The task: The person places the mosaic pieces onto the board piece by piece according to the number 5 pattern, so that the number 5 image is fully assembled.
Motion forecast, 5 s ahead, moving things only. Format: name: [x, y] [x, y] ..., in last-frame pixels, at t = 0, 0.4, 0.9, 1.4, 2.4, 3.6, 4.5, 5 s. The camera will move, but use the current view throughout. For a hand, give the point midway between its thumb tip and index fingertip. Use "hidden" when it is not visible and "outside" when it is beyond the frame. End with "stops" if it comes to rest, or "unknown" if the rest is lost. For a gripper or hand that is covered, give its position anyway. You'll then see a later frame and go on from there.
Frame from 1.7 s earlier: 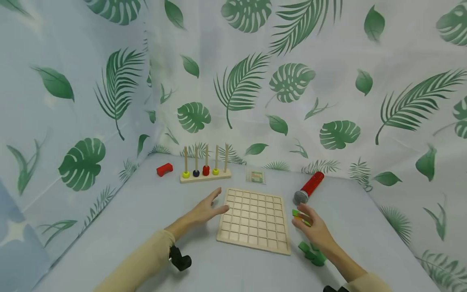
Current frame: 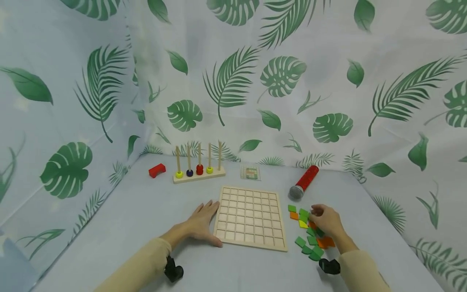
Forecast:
light green square tile: [311, 217] [310, 215] [312, 212] [288, 201] [265, 200] stops
right hand: [318, 212] [317, 213] [318, 210] [294, 198] [270, 198] [278, 196] [316, 204] [314, 211]

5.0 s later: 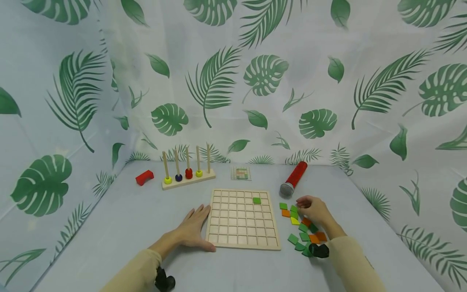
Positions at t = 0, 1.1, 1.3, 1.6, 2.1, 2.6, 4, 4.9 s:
light green square tile: [294, 208] [294, 205] [286, 200] [269, 198] [252, 198] [250, 199] stops
right hand: [305, 206] [302, 202] [294, 199] [277, 196] [261, 197] [258, 197] [282, 197] [293, 203]

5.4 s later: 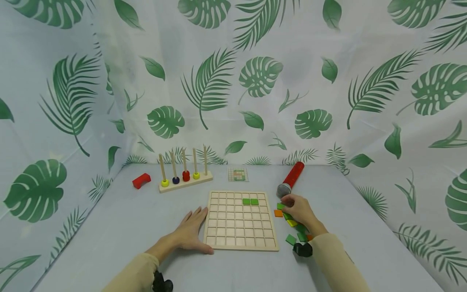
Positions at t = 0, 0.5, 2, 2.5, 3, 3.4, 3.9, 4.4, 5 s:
light green square tile: [281, 206] [276, 201] [239, 199] stops
right hand: [290, 204] [285, 200] [248, 197] [246, 199] [246, 199] [248, 198] [269, 194] [293, 204] [316, 219]

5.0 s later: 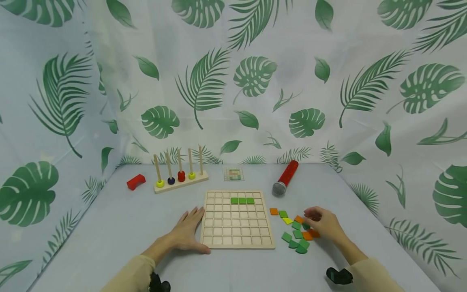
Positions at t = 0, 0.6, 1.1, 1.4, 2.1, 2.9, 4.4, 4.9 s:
dark green quarter-circle tile: [306, 226] [306, 225] [306, 224] [306, 222] [268, 203] [235, 197] [228, 198] [229, 198]
right hand: [311, 215] [310, 222] [311, 223] [312, 220] [274, 202] [241, 195] [232, 199] [232, 201]

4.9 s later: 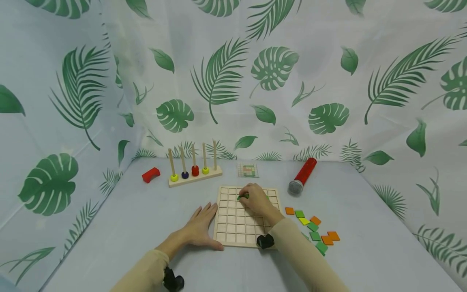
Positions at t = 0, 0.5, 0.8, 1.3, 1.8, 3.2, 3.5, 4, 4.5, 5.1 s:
orange square tile: [290, 211] [290, 211] [290, 211] [290, 211] [290, 211] [290, 209] [280, 205] [256, 205] [242, 206] [241, 204]
right hand: [246, 198] [249, 193] [259, 194] [289, 197] [312, 202] [299, 208] [290, 203] [265, 202] [252, 203] [250, 202]

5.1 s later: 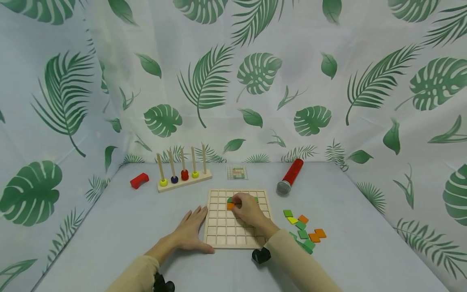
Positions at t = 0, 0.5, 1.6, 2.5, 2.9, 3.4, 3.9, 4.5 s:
orange square tile: [320, 233] [320, 233] [320, 233] [320, 233] [320, 233] [320, 233] [319, 232] [292, 210]
right hand: [240, 204] [240, 204] [264, 201] [324, 212] [328, 217] [326, 228] [326, 228] [300, 208]

